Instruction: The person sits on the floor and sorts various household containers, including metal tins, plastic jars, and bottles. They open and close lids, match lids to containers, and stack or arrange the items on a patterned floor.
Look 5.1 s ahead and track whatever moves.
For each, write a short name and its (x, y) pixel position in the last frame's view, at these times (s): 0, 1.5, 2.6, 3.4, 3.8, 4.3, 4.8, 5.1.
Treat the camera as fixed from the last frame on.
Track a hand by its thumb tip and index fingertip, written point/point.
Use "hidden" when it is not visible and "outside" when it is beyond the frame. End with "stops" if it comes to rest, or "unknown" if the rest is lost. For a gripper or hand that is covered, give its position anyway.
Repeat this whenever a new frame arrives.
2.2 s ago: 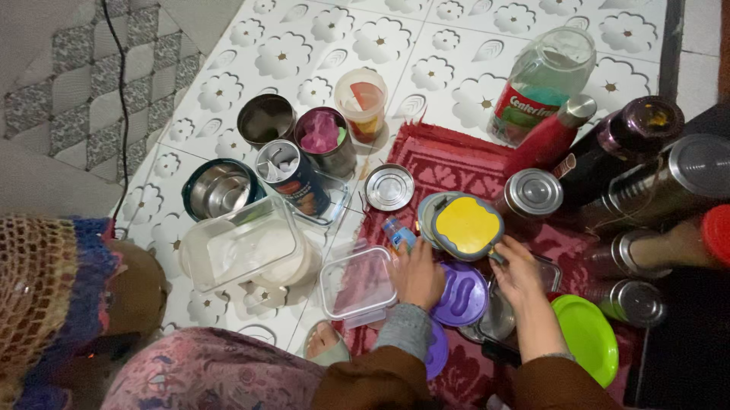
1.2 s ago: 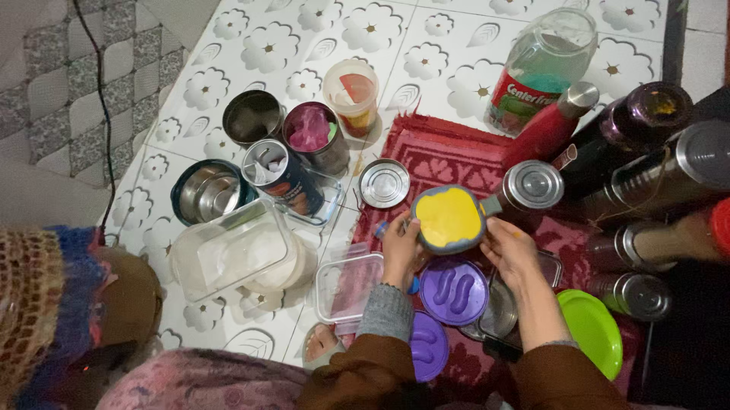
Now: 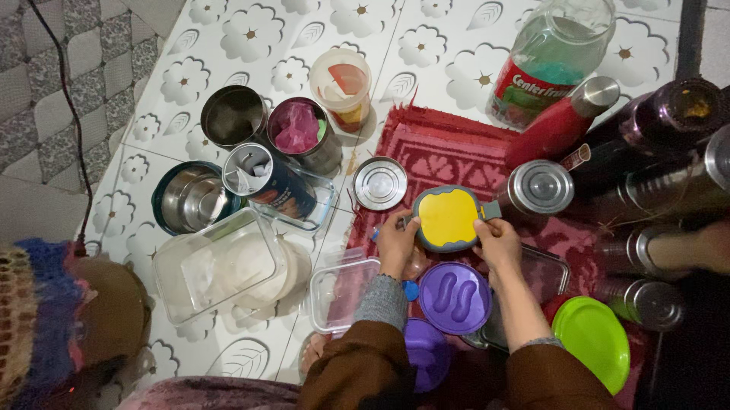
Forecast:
yellow lid with grey rim: (447, 218) (435, 216) (447, 232) (437, 219) (445, 238) (446, 245) (437, 229) (434, 227)
left hand: (418, 221)/(409, 215) (431, 228)/(412, 225) (458, 259)/(432, 236) (448, 250)/(429, 234) (449, 251)/(426, 221) (451, 266)/(436, 234) (456, 272)/(426, 229) (454, 272)/(426, 231)
right hand: (479, 223)/(482, 222) (460, 220)/(490, 210) (478, 229)/(503, 223) (448, 206)/(479, 195) (465, 234)/(500, 215) (451, 246)/(475, 214) (438, 237)/(471, 199) (438, 237)/(467, 205)

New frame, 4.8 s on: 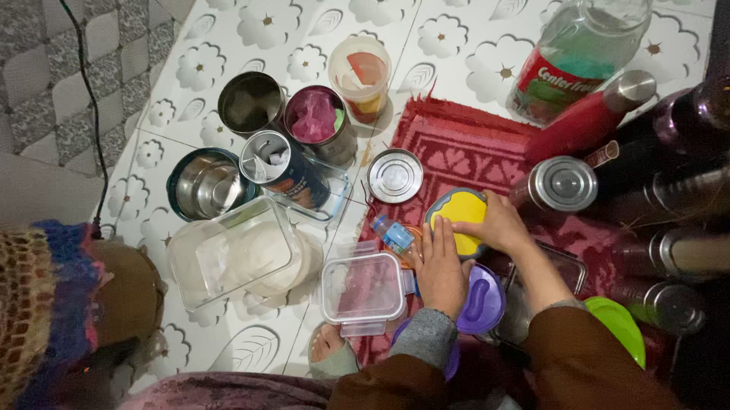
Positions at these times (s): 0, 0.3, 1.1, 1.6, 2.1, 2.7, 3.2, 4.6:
yellow lid with grey rim: (460, 221) (455, 219) (491, 247) (487, 165) (506, 146) stops
yellow lunch box base: hidden hidden (482, 257) (476, 179) (489, 173) stops
small clear bottle with blue label: (397, 236) (397, 236) (397, 236) (397, 236) (397, 236) (397, 236) (397, 236) (503, 269)
blue bottle cap: (418, 288) (418, 288) (418, 288) (418, 288) (418, 288) (432, 293) hidden (550, 245)
left hand: (473, 264)/(443, 219) (471, 265)/(443, 221) (476, 264)/(441, 217) (465, 221)/(460, 203) (457, 235)/(461, 228) (419, 274)/(420, 269) (412, 267)/(410, 262) (518, 277)/(492, 240)
right hand: (454, 228)/(489, 189) (454, 228)/(484, 194) (489, 225)/(490, 226) (485, 189)/(480, 187) (486, 199)/(482, 202) (511, 233)/(509, 230) (430, 303)/(428, 276) (563, 210)/(549, 200)

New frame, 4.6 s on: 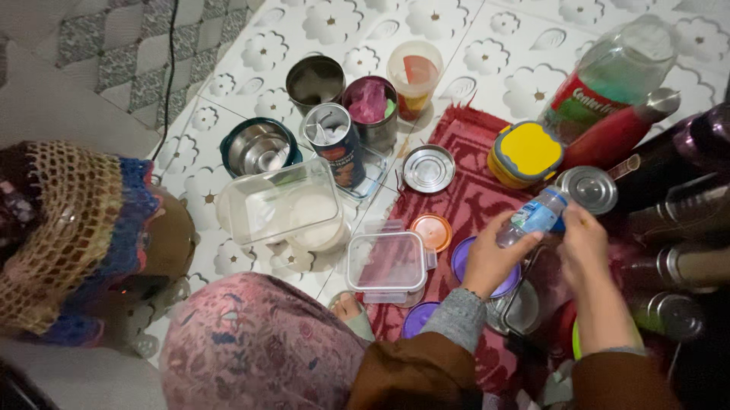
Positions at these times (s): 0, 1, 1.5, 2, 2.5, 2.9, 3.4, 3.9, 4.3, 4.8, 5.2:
small clear bottle with blue label: (532, 219) (594, 206) (603, 205) (623, 223) (625, 225) (626, 222) (623, 222) (620, 222) (628, 213) (621, 219) (594, 216)
blue bottle cap: (560, 224) (689, 179) (700, 195) (703, 212) (704, 213) (706, 212) (706, 215) (702, 218) (711, 208) (709, 219) (713, 222)
left hand: (536, 239)/(514, 216) (549, 205)/(555, 205) (553, 203)/(560, 208) (572, 215)/(578, 217) (583, 219)/(575, 207) (557, 199)/(557, 186) (558, 205)/(570, 203) (560, 201)/(571, 197) (572, 207)/(571, 186) (552, 200)/(568, 201) (529, 192)/(554, 204)
right hand: (570, 207)/(558, 201) (680, 203)/(677, 158) (689, 224)/(684, 175) (696, 238)/(683, 189) (696, 238)/(686, 190) (691, 238)/(682, 194) (695, 241)/(685, 191) (690, 243)/(683, 193) (700, 237)/(693, 192) (695, 246)/(684, 191) (692, 253)/(679, 191)

